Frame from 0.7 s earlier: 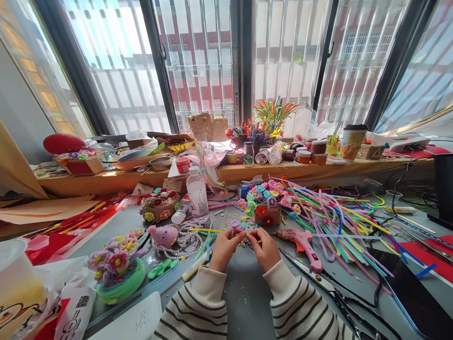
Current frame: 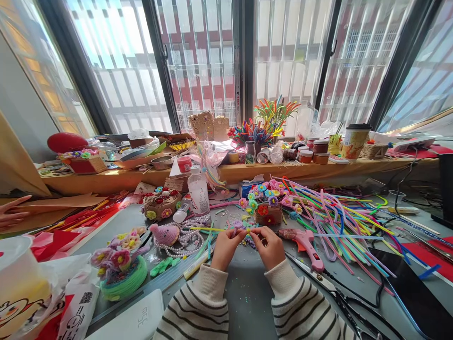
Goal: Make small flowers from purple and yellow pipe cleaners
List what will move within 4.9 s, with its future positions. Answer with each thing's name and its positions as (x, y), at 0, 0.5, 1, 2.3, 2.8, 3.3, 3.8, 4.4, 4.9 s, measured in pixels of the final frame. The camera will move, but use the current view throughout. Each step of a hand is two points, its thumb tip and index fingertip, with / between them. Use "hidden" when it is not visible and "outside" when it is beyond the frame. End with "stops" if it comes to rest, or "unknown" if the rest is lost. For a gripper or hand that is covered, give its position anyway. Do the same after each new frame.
purple pipe cleaner flower: (239, 230) (239, 229) (241, 230) (247, 233) (249, 235) (242, 233) (246, 235) (246, 235) (241, 232)
left hand: (248, 231)/(247, 237) (249, 232)/(248, 237) (248, 233)/(246, 237) (254, 243)/(249, 245) (252, 240)/(246, 249) (243, 237)/(239, 244) (250, 239)/(244, 246) (250, 239)/(245, 248) (242, 237)/(240, 248)
right hand: (253, 233)/(249, 235) (252, 233)/(248, 233) (252, 232)/(248, 235) (260, 229)/(260, 234) (256, 231)/(255, 234) (256, 228)/(257, 233) (255, 229)/(254, 232) (251, 232)/(250, 234) (250, 235)/(251, 240)

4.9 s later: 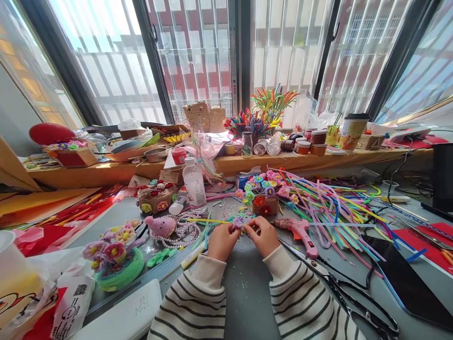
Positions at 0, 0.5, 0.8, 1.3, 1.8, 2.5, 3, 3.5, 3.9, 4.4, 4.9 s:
purple pipe cleaner flower: (238, 223) (235, 224) (235, 224) (236, 223) (238, 224) (239, 224) (240, 224) (236, 220) (241, 218) (248, 223) (246, 219)
pink hot glue gun: (299, 228) (299, 228) (299, 228) (292, 225) (296, 227) (291, 220) (288, 217) (289, 217) (291, 216) (289, 215) (287, 213)
long translucent glue stick: (340, 225) (340, 225) (340, 225) (340, 225) (342, 226) (336, 212) (333, 208) (333, 209) (336, 208) (337, 205) (334, 201)
left hand: (239, 227)/(237, 239) (236, 228)/(234, 237) (237, 229)/(233, 237) (239, 228)/(234, 236) (239, 228)/(235, 238) (239, 229)/(236, 238) (239, 229)/(238, 238) (240, 226)/(235, 221) (243, 223)/(242, 224) (245, 225)/(246, 225) (243, 223)/(246, 218)
right hand: (246, 225)/(247, 230) (242, 250)/(243, 251) (245, 240)/(244, 246) (301, 218)/(299, 218) (291, 235)/(307, 230) (289, 228)/(300, 224) (287, 226)/(295, 221) (287, 227)/(295, 223) (287, 226)/(298, 219) (286, 225)/(293, 220) (289, 225)/(293, 218)

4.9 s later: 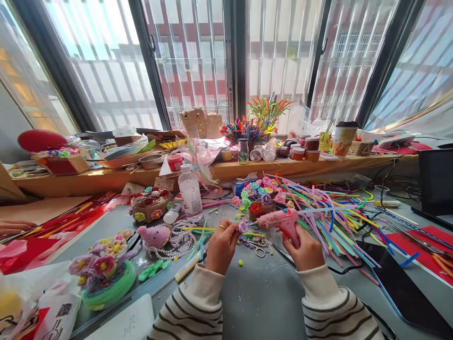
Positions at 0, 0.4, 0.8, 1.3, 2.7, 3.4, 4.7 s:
purple pipe cleaner flower: (243, 227) (243, 225) (244, 226) (246, 228) (246, 227) (246, 226) (226, 219)
long translucent glue stick: (328, 209) (327, 207) (327, 209) (331, 213) (332, 215) (328, 212) (372, 270)
left hand: (239, 231)/(242, 225) (240, 232)/(242, 230) (240, 232)/(242, 229) (242, 233)/(243, 229) (242, 233)/(243, 229) (242, 233)/(244, 229) (236, 222)/(230, 230)

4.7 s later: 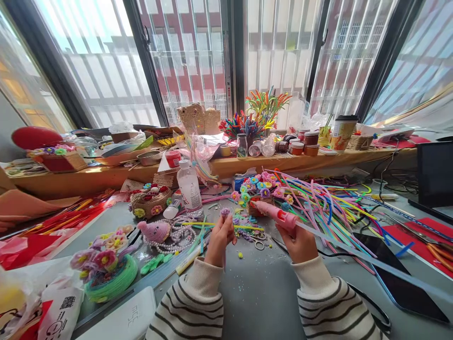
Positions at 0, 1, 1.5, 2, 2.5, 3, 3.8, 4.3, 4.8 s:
purple pipe cleaner flower: (226, 213) (261, 241) (254, 237) (250, 238) (249, 237) (248, 236) (250, 236) (258, 236) (228, 214)
pink hot glue gun: (279, 215) (277, 214) (281, 211) (279, 214) (278, 214) (277, 214) (277, 214) (285, 212) (292, 208)
long translucent glue stick: (368, 259) (286, 289) (267, 290) (264, 293) (264, 292) (263, 291) (264, 292) (272, 286) (377, 224)
left hand: (235, 216)/(230, 224) (286, 250)/(273, 258) (278, 243)/(264, 253) (273, 242)/(258, 252) (272, 242)/(258, 252) (273, 241)/(258, 252) (273, 242)/(258, 252) (277, 243)/(272, 252) (239, 217)/(235, 225)
right hand: (280, 224)/(283, 215) (280, 221)/(281, 209) (280, 221)/(282, 213) (284, 225)/(282, 214) (283, 226)/(282, 213) (282, 226)/(281, 213) (281, 226)/(280, 213) (285, 223)/(288, 209) (294, 217)/(295, 211)

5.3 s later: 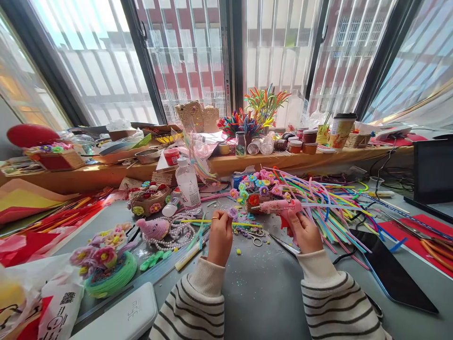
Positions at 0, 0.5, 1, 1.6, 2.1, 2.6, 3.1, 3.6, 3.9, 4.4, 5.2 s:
purple pipe cleaner flower: (233, 213) (238, 214) (241, 215) stops
long translucent glue stick: (331, 206) (326, 209) (323, 206) (323, 202) (322, 201) (324, 203) (326, 206) (329, 210) (325, 205) (322, 203) (324, 199)
right hand: (291, 212)/(285, 218) (282, 217)/(284, 218) (273, 222)/(284, 217) (277, 223)/(285, 213) (279, 223)/(285, 212) (273, 223)/(286, 213) unknown

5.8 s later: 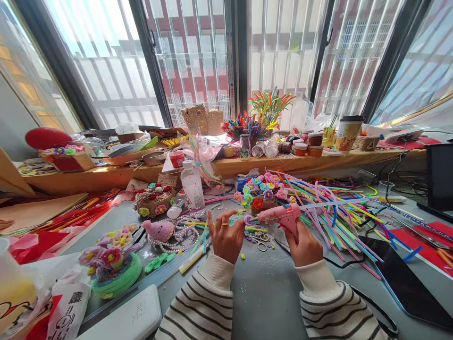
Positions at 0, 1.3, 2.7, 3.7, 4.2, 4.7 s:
purple pipe cleaner flower: (248, 219) (249, 220) (248, 220) (247, 220) (233, 211) (233, 211)
pink hot glue gun: (285, 215) (286, 217) (286, 216) (284, 218) (295, 217) (297, 225)
long translucent glue stick: (333, 203) (336, 203) (334, 204) (344, 201) (341, 209) (344, 225)
left hand: (245, 223)/(246, 222) (245, 224)/(245, 226) (245, 224)/(245, 227) (244, 224)/(244, 227) (234, 217)/(233, 216) (233, 218)/(231, 216)
right hand: (286, 227)/(292, 217) (282, 227)/(295, 218) (289, 227)/(295, 218) (285, 227)/(294, 217) (290, 227)/(304, 223) (296, 231)/(308, 231)

